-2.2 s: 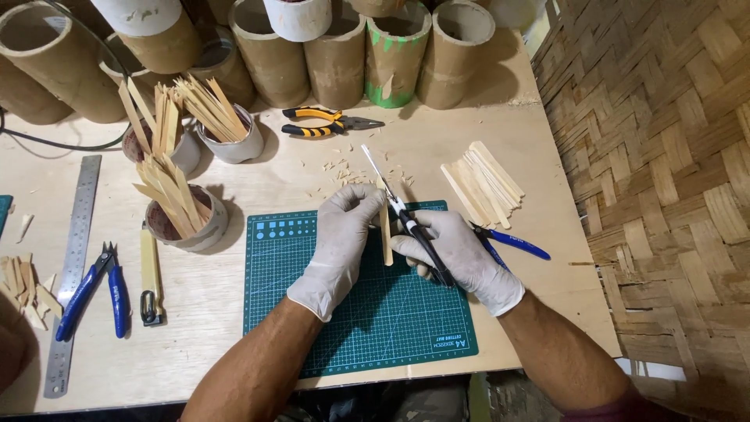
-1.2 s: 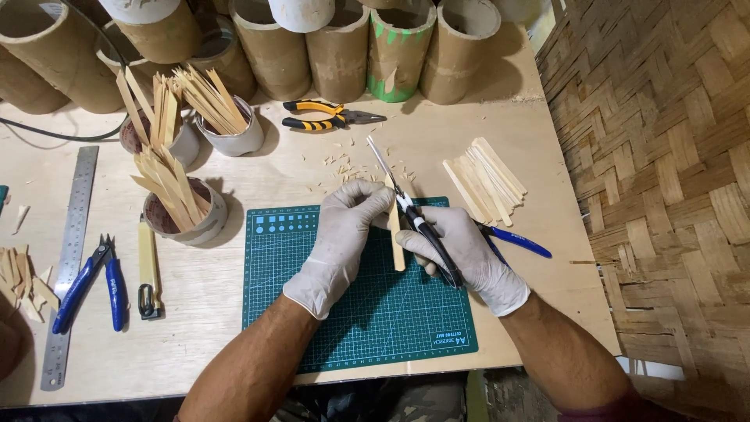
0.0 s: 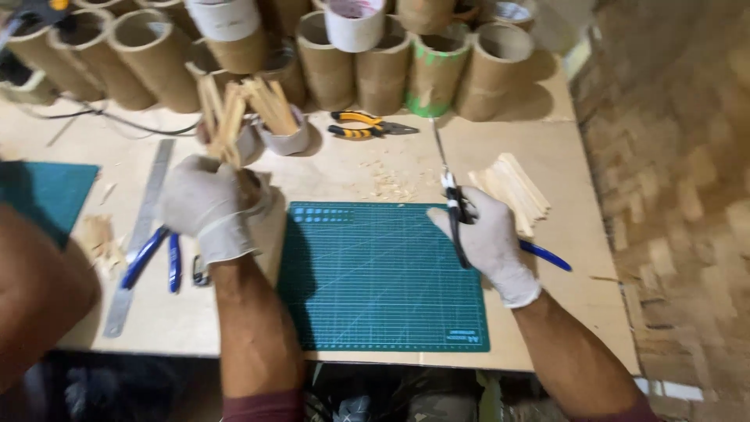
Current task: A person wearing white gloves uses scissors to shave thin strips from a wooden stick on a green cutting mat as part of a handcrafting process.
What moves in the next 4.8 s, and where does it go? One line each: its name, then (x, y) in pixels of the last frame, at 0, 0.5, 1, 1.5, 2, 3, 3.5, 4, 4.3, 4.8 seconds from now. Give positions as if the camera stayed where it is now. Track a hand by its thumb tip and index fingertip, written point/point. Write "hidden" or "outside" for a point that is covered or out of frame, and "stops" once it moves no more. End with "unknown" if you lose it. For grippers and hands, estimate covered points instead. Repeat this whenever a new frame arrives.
black and white scissors: (451, 191) (535, 161) (517, 174) (522, 167) (457, 183) (433, 211) stops
wooden craft stick: hidden hidden hidden (502, 173) (439, 222) (410, 205) (409, 207) (408, 207) (411, 213) (414, 221)
left hand: (225, 171)/(220, 167) (368, 159)/(383, 151) (424, 199)/(439, 188) (430, 203)/(440, 195) (442, 198)/(448, 199) (413, 180)/(410, 176) (414, 182)/(412, 181) (413, 181)/(416, 193) (413, 187)/(416, 203) (418, 192)/(422, 208)
right hand: (431, 214)/(442, 194) (530, 175)/(540, 161) (515, 191)/(523, 178) (512, 181)/(520, 172) (437, 220)/(443, 206) (419, 236)/(422, 221) (418, 236)/(421, 222) (418, 238)/(421, 218) (416, 238)/(418, 223) (415, 240)/(418, 233)

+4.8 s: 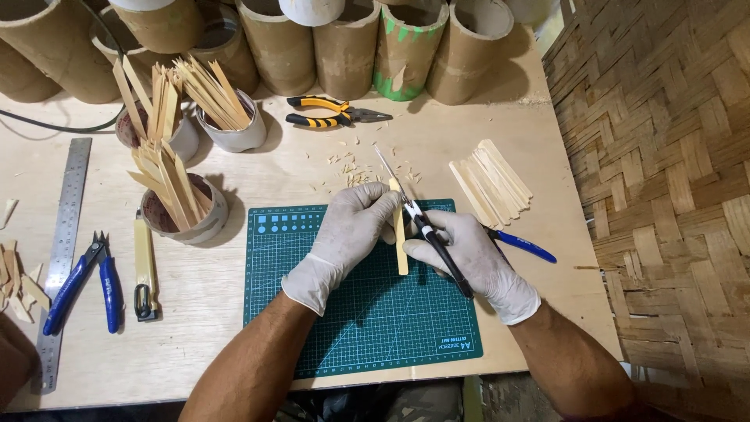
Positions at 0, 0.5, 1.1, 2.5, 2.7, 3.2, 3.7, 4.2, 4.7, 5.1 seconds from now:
black and white scissors: (418, 218) (417, 219) (424, 204) (416, 212) stops
wooden craft stick: (400, 227) (399, 229) (387, 215) (390, 209) (390, 209) (392, 210) (397, 219) (401, 225) stops
left hand: (403, 194)/(408, 212) (400, 194)/(404, 211) (385, 183)/(392, 192) (405, 183)/(396, 182) (406, 182)/(397, 181) (407, 184)/(395, 185) (411, 191)/(399, 192) (414, 195)/(401, 197) (411, 196)/(399, 199) (408, 196)/(396, 200)
right hand: (403, 249)/(404, 240) (400, 250)/(411, 249) (409, 228)/(411, 226) (399, 243)/(399, 224) (398, 242)/(397, 223) (402, 246)/(405, 232) (404, 249)/(403, 236) (406, 248)/(407, 242) (401, 249)/(407, 244) (397, 248)/(409, 246)

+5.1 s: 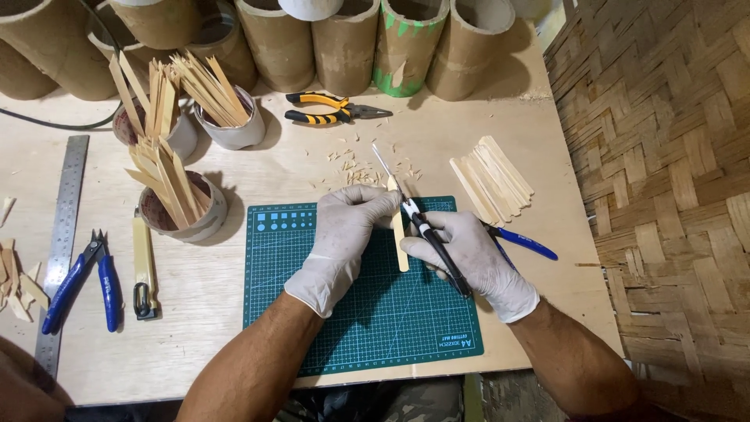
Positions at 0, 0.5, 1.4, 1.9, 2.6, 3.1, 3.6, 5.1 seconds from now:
black and white scissors: (414, 213) (441, 191) (491, 154) (536, 137) (500, 149) (465, 161) (438, 188) (427, 208)
wooden craft stick: (398, 225) (376, 195) hidden hidden hidden hidden hidden hidden
wooden craft stick: hidden hidden hidden hidden hidden (438, 202) (404, 196) (407, 213)
left hand: (408, 193)/(396, 198) (386, 169)/(379, 170) (145, 163)/(134, 166) (306, 140)/(310, 125) (415, 195)/(424, 182) (426, 188)/(426, 173) (412, 174)/(404, 166) (410, 185)/(415, 188)
right hand: (397, 246)/(409, 245) (414, 211)/(424, 205) (467, 170)/(482, 169) (532, 151)/(538, 142) (497, 169)/(505, 152) (433, 190)/(442, 180) (415, 223)/(421, 216) (410, 237)/(410, 218)

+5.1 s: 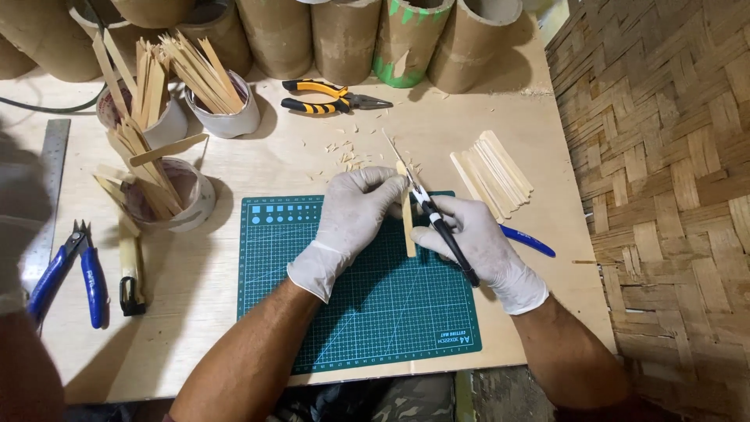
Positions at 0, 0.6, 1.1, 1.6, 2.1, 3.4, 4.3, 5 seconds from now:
wooden craft stick: (407, 210) (408, 216) (406, 216) (374, 187) (396, 197) (398, 201) (403, 214) (398, 214)
left hand: (410, 182)/(415, 184) (417, 186)/(423, 191) (405, 187)/(410, 194) (368, 151)/(386, 150) (402, 172)/(398, 167) (411, 172)/(406, 172) (417, 185)/(411, 182) (414, 183)/(408, 181)
right hand: (409, 235)/(409, 215) (415, 238)/(414, 227) (405, 236)/(412, 233) (407, 222)/(412, 205) (406, 233)/(408, 210) (406, 232)/(408, 217) (410, 237)/(413, 225) (400, 231)/(408, 230)

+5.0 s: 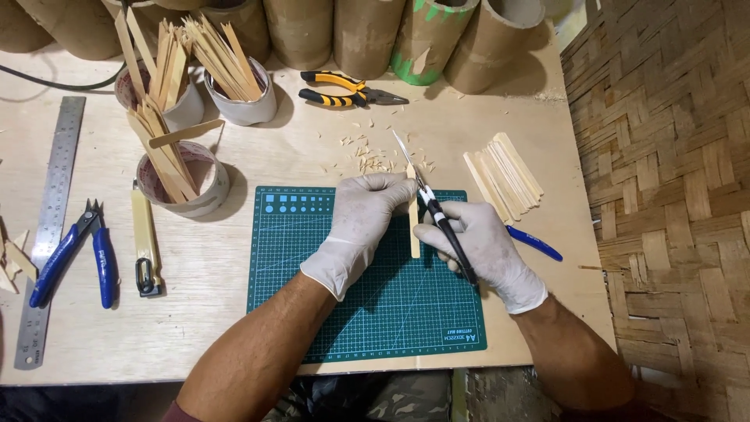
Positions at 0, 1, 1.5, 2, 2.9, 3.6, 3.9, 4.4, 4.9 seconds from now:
black and white scissors: (430, 203) (552, 137) (562, 127) (556, 132) (544, 138) (585, 136) (539, 149) (539, 153) (532, 163)
wooden craft stick: (412, 211) (257, 171) (180, 152) (180, 154) (187, 158) (182, 149) stops
left hand: (429, 182)/(423, 180) (163, 115)/(153, 114) (155, 138)/(144, 136) (169, 141)/(156, 139) (164, 188)/(156, 183) (326, 155)/(334, 140) (412, 207)/(423, 190) (402, 186)/(412, 166) (401, 182)/(409, 157)
right hand: (413, 229)/(421, 228) (534, 146)/(540, 154) (529, 145)/(549, 154) (527, 146)/(544, 154) (521, 157)/(537, 156) (575, 147)/(575, 155) (543, 170)/(541, 160) (539, 169)/(539, 157) (520, 190)/(525, 170)

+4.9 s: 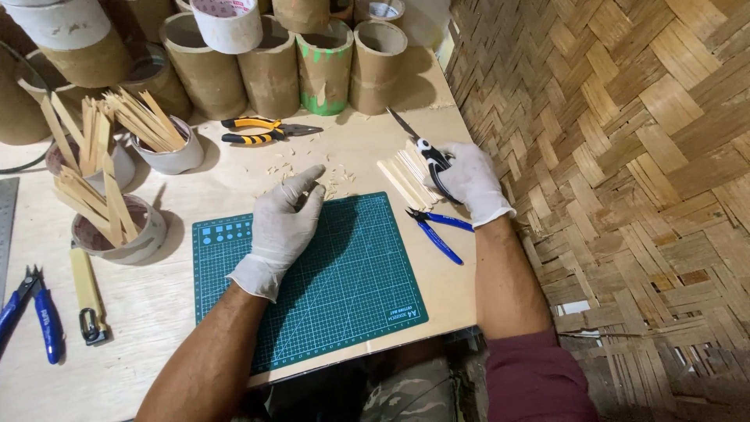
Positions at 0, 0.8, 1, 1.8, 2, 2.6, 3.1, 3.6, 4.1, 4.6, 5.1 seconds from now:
black and white scissors: (428, 152) (403, 163) (406, 150) (336, 191) (344, 201) (345, 206) stops
wooden craft stick: hidden (391, 173) (388, 160) (317, 200) (321, 201) (323, 205) (322, 206) (323, 207) (322, 207) (324, 211) (333, 221)
left hand: (320, 188)/(321, 166) (321, 192)/(325, 175) (326, 195)/(329, 175) (319, 180)/(315, 175) (325, 186)/(319, 177) (325, 188)/(319, 182) (328, 188)/(321, 184) (327, 191)/(321, 185) (328, 189)/(323, 185) (322, 181)/(324, 188) (327, 192)/(329, 201)
right hand: (424, 176)/(426, 160) (406, 179)/(404, 166) (398, 181)/(399, 159) (325, 220)/(332, 213) (334, 228)/(337, 219) (334, 233)/(336, 219) (330, 234)/(333, 217) (331, 234)/(333, 220) (331, 234)/(332, 220) (335, 235)/(336, 226) (333, 236)/(338, 231)

